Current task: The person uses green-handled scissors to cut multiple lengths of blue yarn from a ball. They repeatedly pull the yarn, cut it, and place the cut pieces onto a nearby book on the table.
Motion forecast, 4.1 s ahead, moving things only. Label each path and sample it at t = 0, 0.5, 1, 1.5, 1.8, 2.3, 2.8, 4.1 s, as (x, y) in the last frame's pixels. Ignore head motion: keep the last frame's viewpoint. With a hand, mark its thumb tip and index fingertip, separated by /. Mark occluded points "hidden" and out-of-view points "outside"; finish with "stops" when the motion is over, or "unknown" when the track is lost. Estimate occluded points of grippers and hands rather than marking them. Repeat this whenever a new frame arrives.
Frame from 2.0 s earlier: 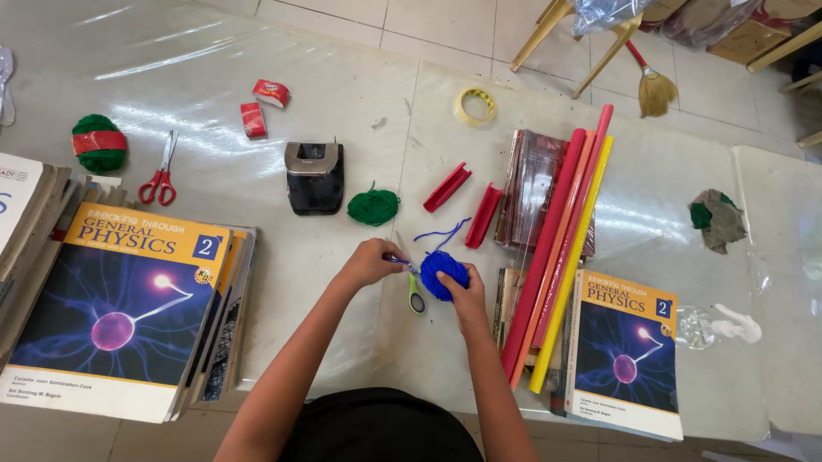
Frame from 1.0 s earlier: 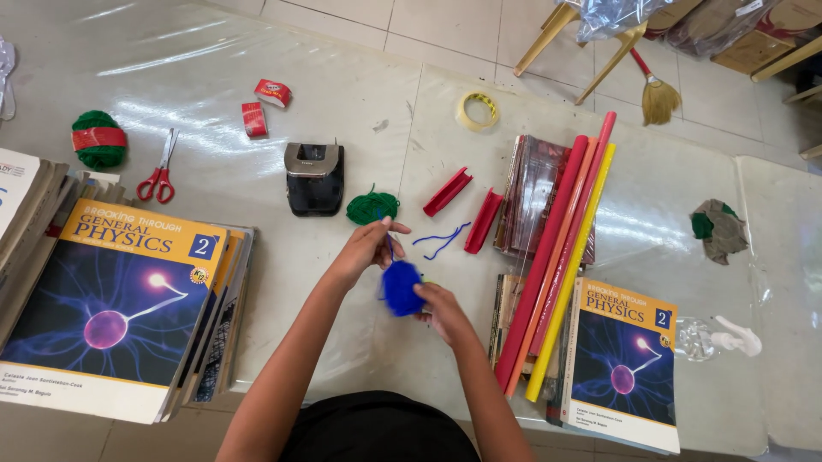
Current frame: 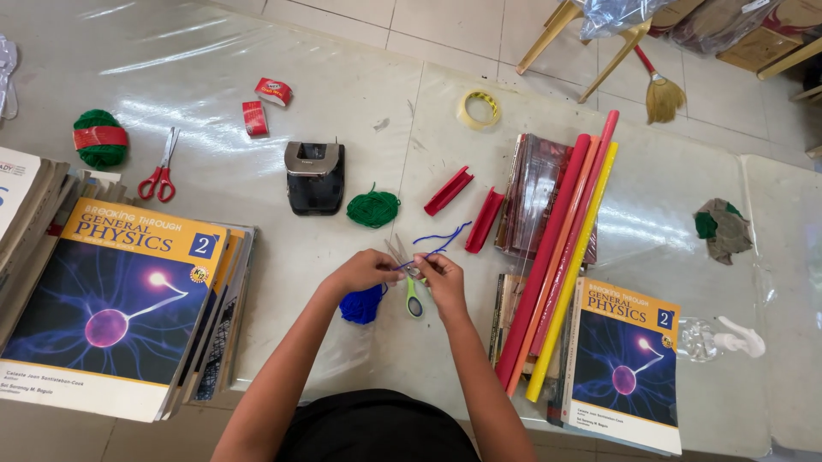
green-handled scissors: (408, 276) (408, 276) (408, 276) (403, 278) (400, 282) (400, 285) (405, 299) (411, 270)
left hand: (401, 277)/(396, 277) (380, 263)/(379, 265) (388, 264)/(384, 264) (387, 264)/(383, 263) (388, 265)/(383, 265) (388, 267)/(384, 268) (386, 267)/(381, 267) (408, 265)/(404, 264)
right hand: (417, 259)/(416, 259) (437, 265)/(436, 264) (458, 267)/(458, 264) (405, 311)/(419, 294) (416, 309)/(428, 291) (417, 315)/(430, 292) (422, 327)/(435, 302) (427, 344)/(448, 323)

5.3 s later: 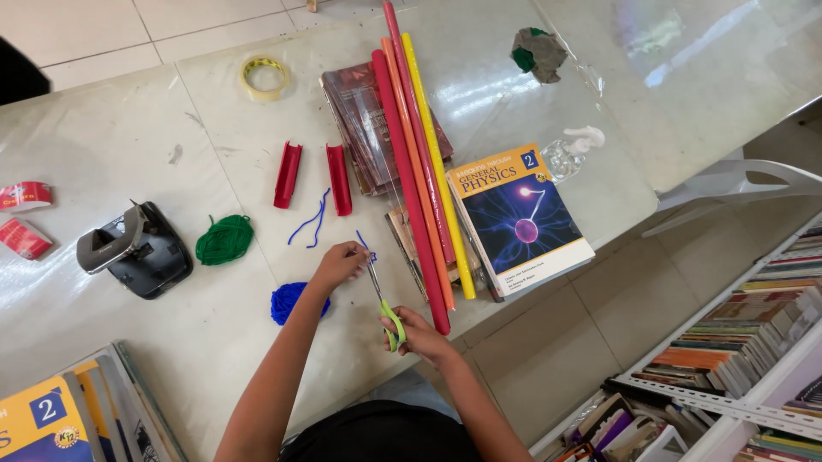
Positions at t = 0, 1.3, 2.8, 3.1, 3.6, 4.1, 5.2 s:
green-handled scissors: (383, 303) (388, 295) (388, 297) (391, 294) (392, 294) (397, 299) (426, 296)
left hand: (367, 254)/(367, 257) (369, 265)/(367, 262) (371, 262)/(370, 261) (374, 260)/(372, 259) (376, 258)/(374, 257) (383, 262)/(381, 261) (391, 271)/(393, 256)
right hand: (382, 319)/(382, 321) (388, 312)/(384, 310) (388, 315)/(385, 310) (386, 312)/(385, 306) (387, 312)/(386, 305) (391, 317)/(390, 310) (418, 317)/(418, 307)

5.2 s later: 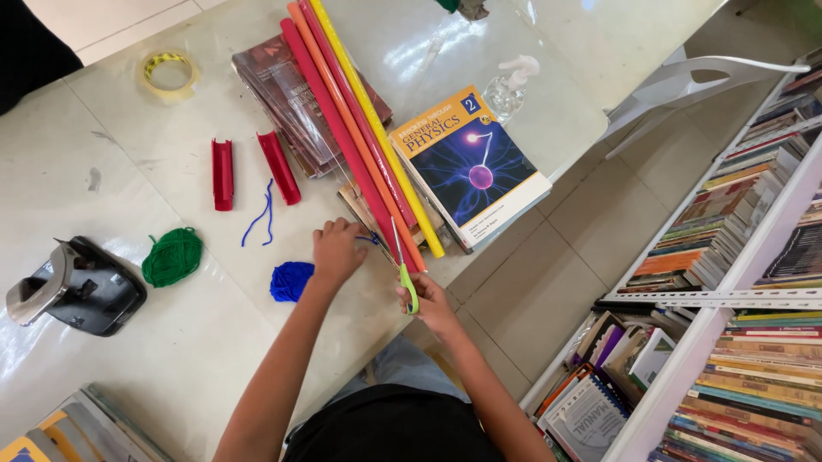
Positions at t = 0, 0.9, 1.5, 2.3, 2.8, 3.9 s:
green-handled scissors: (402, 267) (399, 275) (405, 261) (418, 243) (412, 244) (406, 248)
cut piece of blue yarn: (367, 237) (348, 211) (335, 208) (291, 208) stops
left hand: (362, 251)/(361, 236) (352, 219)/(346, 222) (327, 187)/(329, 190) (330, 275)/(308, 255) (326, 260)/(319, 255) (366, 212)/(361, 213)
right hand: (399, 290)/(397, 280) (392, 298)/(393, 291) (400, 283)/(399, 275) (414, 264)/(412, 259) (409, 263)/(406, 258) (403, 270)/(401, 264)

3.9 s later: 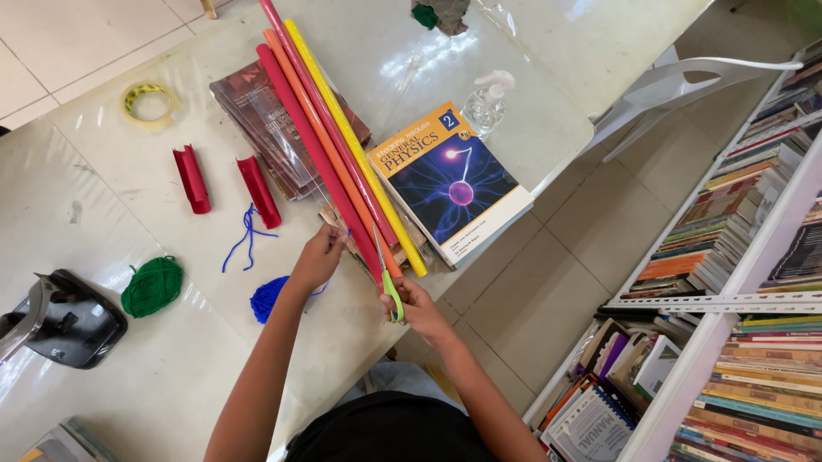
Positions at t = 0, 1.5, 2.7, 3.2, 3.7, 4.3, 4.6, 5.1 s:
blue yarn ball: (272, 299) (272, 299) (272, 299) (333, 290) (345, 290) (452, 296) (527, 335) (570, 355)
green-handled scissors: (385, 273) (385, 304) (459, 271) (471, 276) (465, 276) (542, 299) (586, 320) (637, 363)
left hand: (345, 237)/(341, 237) (375, 236)/(368, 238) (444, 267)/(437, 264) (370, 300)/(369, 292) (361, 307)/(355, 303) (452, 267)/(454, 274) (537, 332)/(549, 317) (586, 351)/(570, 349)
right hand: (382, 297)/(381, 290) (381, 332)/(388, 313) (428, 279)/(445, 271) (437, 287)/(455, 277) (435, 291)/(451, 279) (503, 304)/(525, 295) (548, 322)/(571, 315) (598, 356)/(620, 355)

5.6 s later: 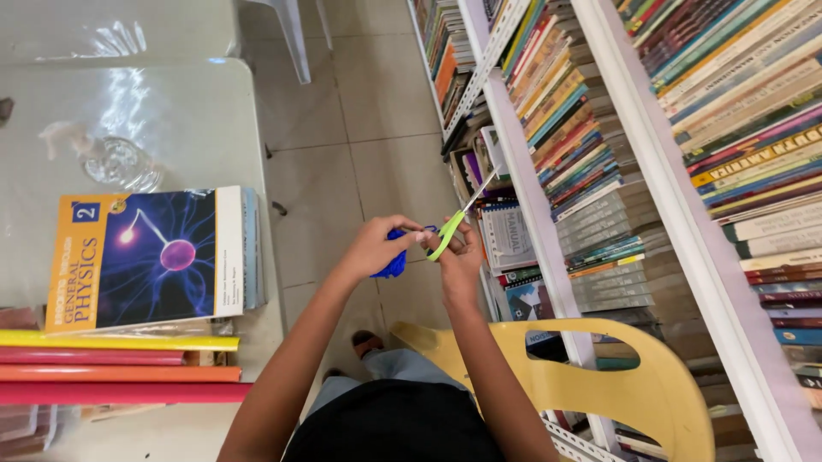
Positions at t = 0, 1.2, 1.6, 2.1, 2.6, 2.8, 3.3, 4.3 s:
blue yarn ball: (390, 259) (362, 265) (370, 279) (347, 281) (332, 286) (326, 285) (325, 286) (331, 294)
green-handled scissors: (460, 216) (450, 241) (442, 230) (449, 218) (442, 216) (443, 216) (452, 213) (446, 210)
left hand: (421, 237)/(418, 230) (376, 235)/(372, 240) (387, 268)/(393, 259) (371, 250)/(376, 257) (362, 249)/(373, 255) (357, 247)/(370, 252) (355, 251)/(372, 251) (359, 259)/(379, 247)
right hand: (429, 236)/(448, 219) (421, 265)/(432, 244) (407, 253)/(423, 231) (412, 236)/(431, 217) (401, 235)/(429, 214) (402, 234)/(430, 214) (410, 230)/(438, 210) (412, 229)/(436, 209)

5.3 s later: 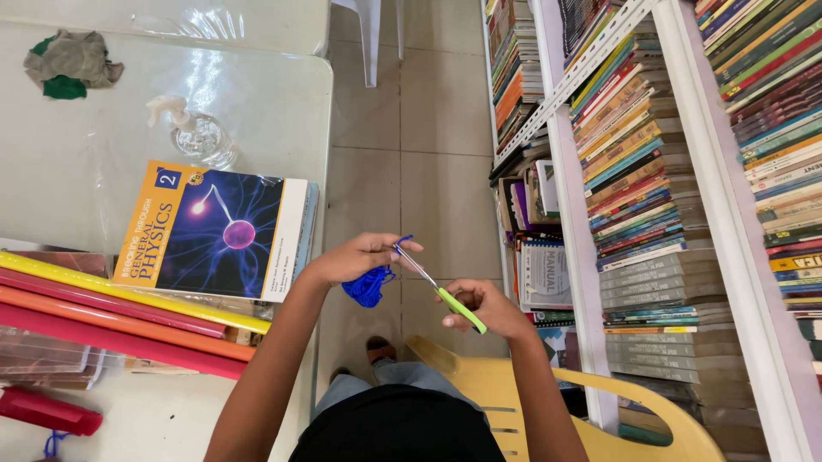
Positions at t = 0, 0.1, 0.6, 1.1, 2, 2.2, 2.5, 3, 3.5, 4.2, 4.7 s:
blue yarn ball: (366, 285) (365, 285) (358, 282) (354, 283) (365, 275) (365, 276) (365, 276) (370, 281) (372, 287) (323, 253) (262, 246)
green-handled scissors: (439, 291) (438, 290) (437, 291) (434, 293) (433, 294) (430, 295) (426, 295) (431, 285) (432, 246) (446, 243) (426, 242)
cut piece of blue yarn: hidden hidden hidden hidden hidden hidden (406, 248) (406, 258) (405, 261) (346, 214) (275, 207)
left hand: (394, 261)/(418, 251) (394, 260)/(419, 250) (387, 258)/(415, 244) (381, 259)/(410, 240) (395, 252)/(401, 252) (392, 254)/(399, 254) (391, 249)/(398, 254) (398, 258)/(405, 261) (400, 259)/(410, 264) (344, 218)/(353, 220) (266, 203)/(278, 203)
right hand: (443, 322)/(438, 304) (441, 321)/(438, 303) (441, 323)/(438, 304) (437, 323)/(434, 304) (432, 326)/(428, 305) (428, 329)/(426, 307) (423, 327)/(421, 308) (424, 318)/(423, 298) (411, 277)/(424, 248) (419, 271)/(433, 250) (401, 274)/(414, 250)

